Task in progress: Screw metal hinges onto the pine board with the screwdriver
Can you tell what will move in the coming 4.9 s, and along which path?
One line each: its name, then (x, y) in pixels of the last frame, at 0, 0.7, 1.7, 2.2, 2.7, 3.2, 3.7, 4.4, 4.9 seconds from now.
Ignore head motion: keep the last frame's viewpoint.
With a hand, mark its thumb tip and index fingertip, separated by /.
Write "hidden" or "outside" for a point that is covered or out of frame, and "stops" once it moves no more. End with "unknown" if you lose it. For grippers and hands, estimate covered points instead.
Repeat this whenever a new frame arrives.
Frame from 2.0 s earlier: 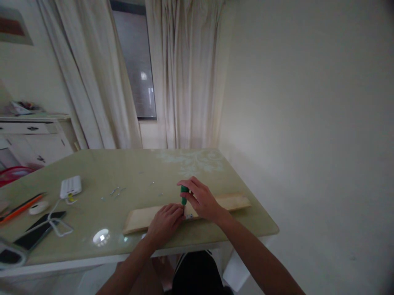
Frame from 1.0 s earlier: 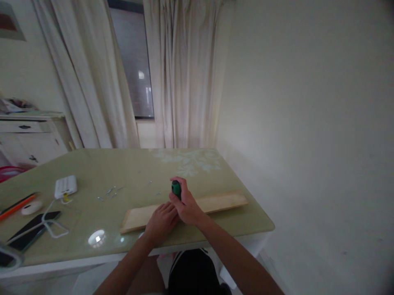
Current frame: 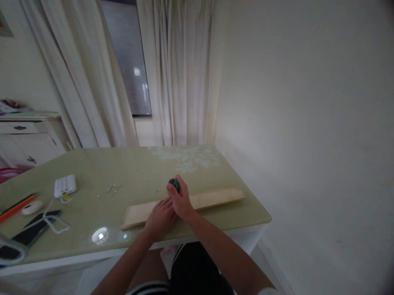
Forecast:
green-handled screwdriver: (175, 188) (175, 187) (177, 189) (173, 188) (180, 194) (181, 190) (185, 195) (179, 194) (180, 190)
right hand: (167, 184)/(172, 189) (177, 178)/(173, 182) (168, 187)/(173, 186) (162, 188)/(170, 189) (169, 187)/(181, 183) (168, 183)/(182, 183) (171, 191)/(181, 185) (166, 192)/(173, 183) (167, 183)/(179, 183)

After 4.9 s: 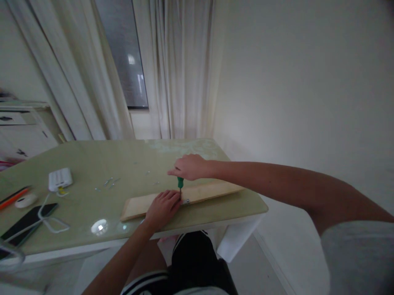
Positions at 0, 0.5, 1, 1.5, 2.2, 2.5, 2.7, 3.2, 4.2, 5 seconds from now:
green-handled screwdriver: (180, 183) (179, 191) (182, 183) (181, 184) (181, 181) (181, 182) (179, 190) (177, 187) (184, 184) (182, 184)
right hand: (167, 175)/(178, 175) (170, 182)/(170, 178) (171, 177)/(178, 174) (170, 177)/(176, 174) (172, 171)/(179, 172) (172, 175)/(179, 174) (171, 182)/(172, 182) (173, 183)/(171, 181) (173, 176)/(181, 174) (171, 177)/(179, 174)

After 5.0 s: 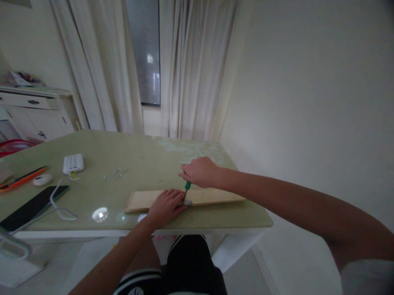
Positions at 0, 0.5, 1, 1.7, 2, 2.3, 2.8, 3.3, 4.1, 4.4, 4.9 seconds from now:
right hand: (178, 177)/(186, 175) (175, 183)/(178, 180) (173, 185)/(180, 177) (175, 185)/(178, 183) (177, 180)/(178, 180) (178, 176)/(186, 177) (176, 184)/(176, 182) (176, 178)/(183, 177) (177, 181)/(181, 174) (179, 184)/(178, 181) (180, 181)/(180, 176)

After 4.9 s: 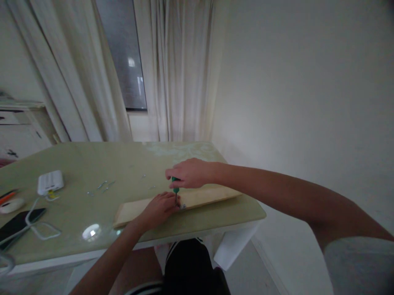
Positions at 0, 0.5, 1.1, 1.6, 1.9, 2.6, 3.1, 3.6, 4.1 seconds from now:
right hand: (170, 186)/(170, 180) (166, 185)/(172, 180) (166, 187)/(170, 181) (167, 182)/(175, 179) (167, 185)/(175, 178) (166, 196)/(168, 190) (168, 187)/(176, 179) (172, 185)/(172, 181) (171, 189)/(168, 183)

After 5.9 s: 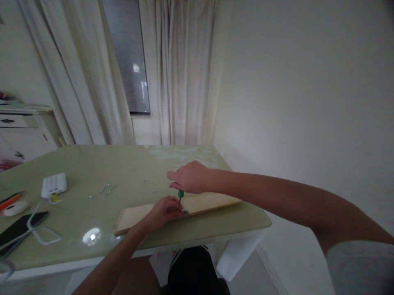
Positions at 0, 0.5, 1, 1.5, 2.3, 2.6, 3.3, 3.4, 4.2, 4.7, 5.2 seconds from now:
green-handled screwdriver: (180, 193) (176, 197) (178, 191) (178, 197) (176, 197) (178, 186) (199, 185) (198, 191) (204, 192) (212, 198) (213, 201)
small silver screw: hidden hidden hidden hidden hidden (181, 210) (161, 187) (152, 187) (126, 194) stops
left hand: (183, 213)/(182, 213) (184, 213)/(181, 213) (184, 214)/(182, 214) (184, 214)/(181, 214) (182, 214)/(182, 214) (182, 212)/(180, 214) (164, 190)/(161, 189) (155, 186)/(151, 189) (182, 208)/(179, 209) (188, 215)/(189, 212) (188, 215)/(189, 212)
right hand: (170, 188)/(171, 180) (170, 190)/(164, 186) (168, 194)/(171, 185) (167, 189)/(170, 181) (168, 190)/(168, 183) (176, 183)/(171, 179) (208, 189)/(208, 184) (208, 191)/(208, 187) (217, 189)/(217, 188) (227, 191)/(224, 193) (227, 191)/(225, 193)

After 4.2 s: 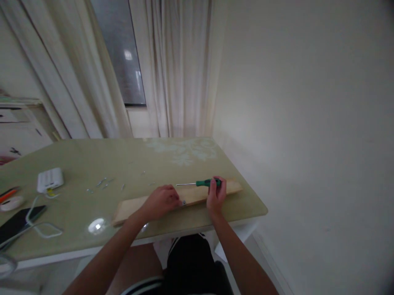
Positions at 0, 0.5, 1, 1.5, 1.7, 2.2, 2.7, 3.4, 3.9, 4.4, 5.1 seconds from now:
green-handled screwdriver: (201, 184) (210, 189) (210, 192) (209, 192) (209, 192) (207, 188) (200, 183) (193, 184) (184, 181) (185, 181) (186, 185)
left hand: (179, 199)/(177, 200) (186, 206)/(187, 203) (186, 206)/(187, 202) (185, 201)/(185, 203) stops
right hand: (214, 180)/(214, 179) (224, 181)/(222, 184) (224, 181)/(223, 183) (223, 182)/(221, 183) (223, 182)/(221, 182) (220, 180)/(220, 174) (207, 173)/(206, 166) (197, 175)/(194, 166) (177, 177)/(178, 166) (178, 173)/(180, 170) (174, 177)/(185, 175)

